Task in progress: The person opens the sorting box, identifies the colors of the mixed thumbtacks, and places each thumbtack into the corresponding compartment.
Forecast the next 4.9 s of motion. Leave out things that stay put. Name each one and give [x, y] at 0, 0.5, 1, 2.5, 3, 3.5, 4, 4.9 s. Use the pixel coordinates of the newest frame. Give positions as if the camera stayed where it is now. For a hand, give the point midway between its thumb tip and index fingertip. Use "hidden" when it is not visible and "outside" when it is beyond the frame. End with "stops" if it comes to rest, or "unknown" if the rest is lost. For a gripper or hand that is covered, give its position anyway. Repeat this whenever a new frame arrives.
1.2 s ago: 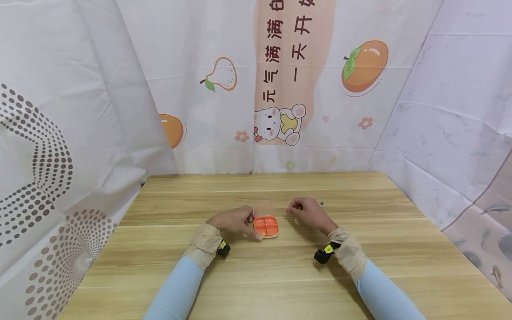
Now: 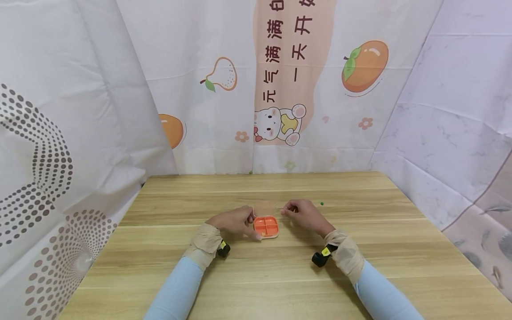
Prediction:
pale yellow thumbtack: [281, 211] [279, 211] [277, 213] [267, 218] [265, 220] hidden hidden hidden
right hand: [287, 214] [285, 215] [283, 216] [274, 221] [272, 222] [269, 223] [268, 223] [276, 220]

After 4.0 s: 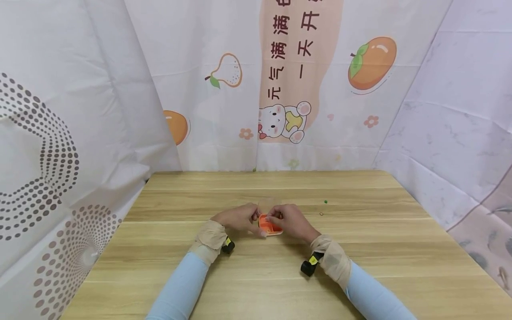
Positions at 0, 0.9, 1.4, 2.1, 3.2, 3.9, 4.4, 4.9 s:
right hand: [272, 221] [280, 218] [284, 217] [291, 214] [299, 211] [304, 210] [310, 204] [319, 200]

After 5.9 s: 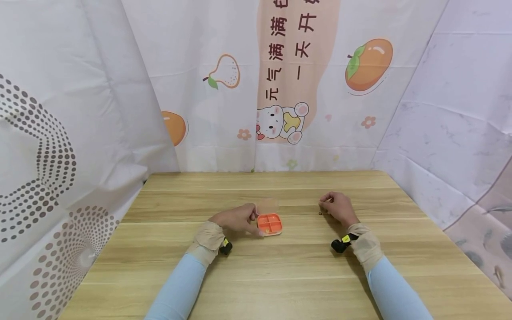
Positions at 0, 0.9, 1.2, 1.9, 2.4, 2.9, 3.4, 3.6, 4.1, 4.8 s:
green thumbtack: hidden hidden hidden [322, 209] [322, 208] [326, 193] [320, 198] [320, 198] [318, 199] [313, 200]
right hand: [327, 203] [333, 208] [330, 208] [330, 209] [331, 208] [334, 195] [327, 199] [326, 200] [325, 200] [319, 201]

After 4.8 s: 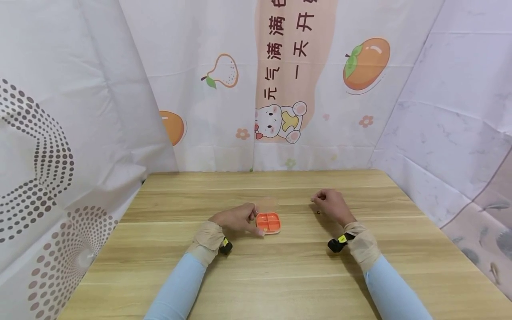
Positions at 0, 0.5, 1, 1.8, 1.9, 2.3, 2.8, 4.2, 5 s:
green thumbtack: [311, 199] [309, 200] [306, 201] [302, 202] [302, 202] [299, 203] [297, 204] [289, 209] [283, 212]
right hand: [318, 200] [315, 201] [312, 202] [308, 203] [308, 204] [305, 205] [303, 205] [294, 210] [288, 214]

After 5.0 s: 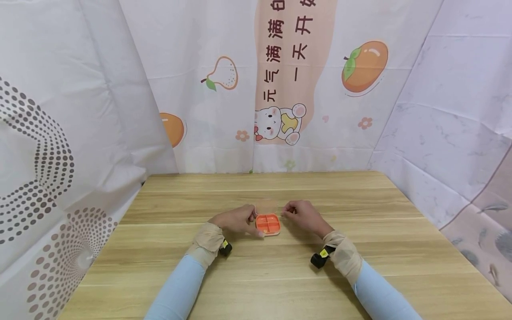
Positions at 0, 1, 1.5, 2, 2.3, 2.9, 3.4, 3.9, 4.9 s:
right hand: [287, 215] [280, 221] [279, 221] [281, 219] [282, 218] [288, 215] [293, 213] [298, 211] [308, 208]

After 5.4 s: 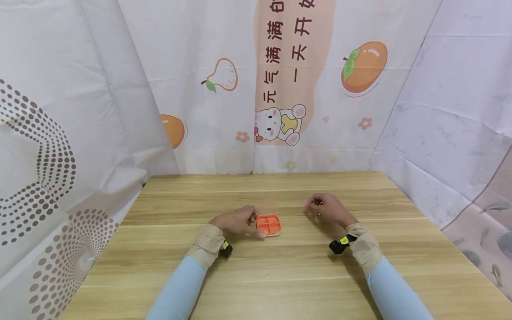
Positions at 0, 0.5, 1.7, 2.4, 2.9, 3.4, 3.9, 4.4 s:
dark red thumbtack: [318, 214] [318, 214] [318, 214] [314, 208] [322, 198] [321, 204] [316, 208] [315, 208]
right hand: [312, 208] [317, 209] [325, 215] [323, 210] [330, 202] [330, 207] [325, 208] [323, 208]

